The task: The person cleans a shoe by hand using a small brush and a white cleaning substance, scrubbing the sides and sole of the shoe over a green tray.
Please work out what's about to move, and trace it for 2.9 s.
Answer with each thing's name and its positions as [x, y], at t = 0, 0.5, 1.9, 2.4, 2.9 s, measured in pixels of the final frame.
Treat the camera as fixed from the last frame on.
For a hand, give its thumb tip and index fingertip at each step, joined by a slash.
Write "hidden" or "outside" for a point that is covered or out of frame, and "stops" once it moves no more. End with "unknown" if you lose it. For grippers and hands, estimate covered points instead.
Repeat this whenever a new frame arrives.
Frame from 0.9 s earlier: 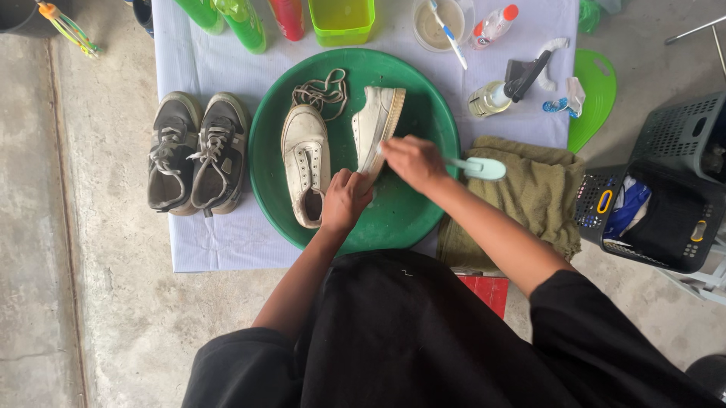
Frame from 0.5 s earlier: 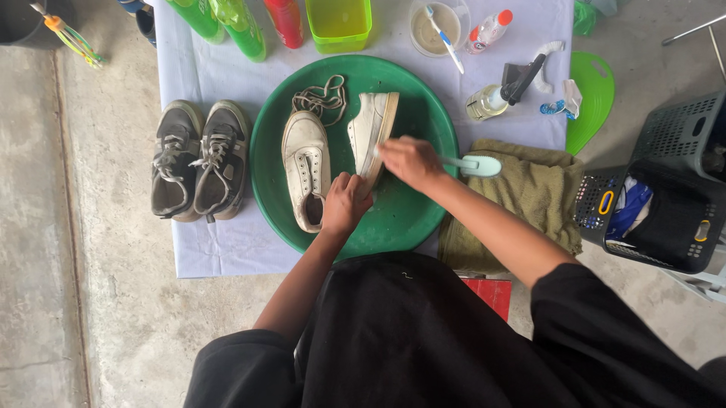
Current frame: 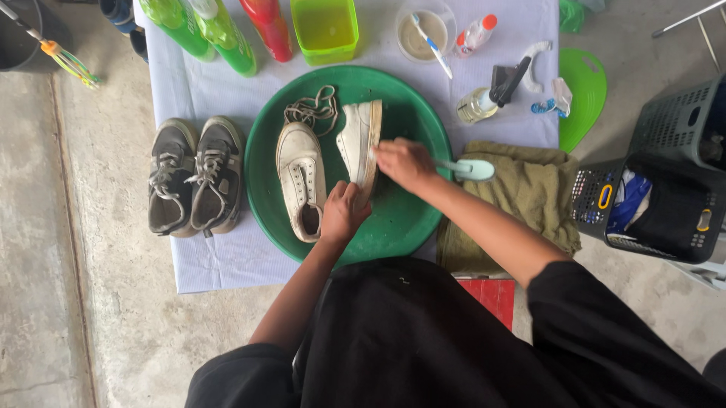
white sneaker: [361, 141] [363, 142] [381, 143] [387, 155] [382, 150]
light blue brush: [463, 169] [462, 161] [504, 202] [521, 190] [513, 209]
left hand: [368, 206]/[357, 195] [368, 205]/[356, 194] [400, 163]/[385, 127] [400, 177]/[392, 142] [398, 173]/[388, 135]
right hand: [379, 158]/[374, 149] [378, 143]/[375, 133] [422, 149]/[427, 130] [411, 152]/[409, 133] [420, 152]/[420, 133]

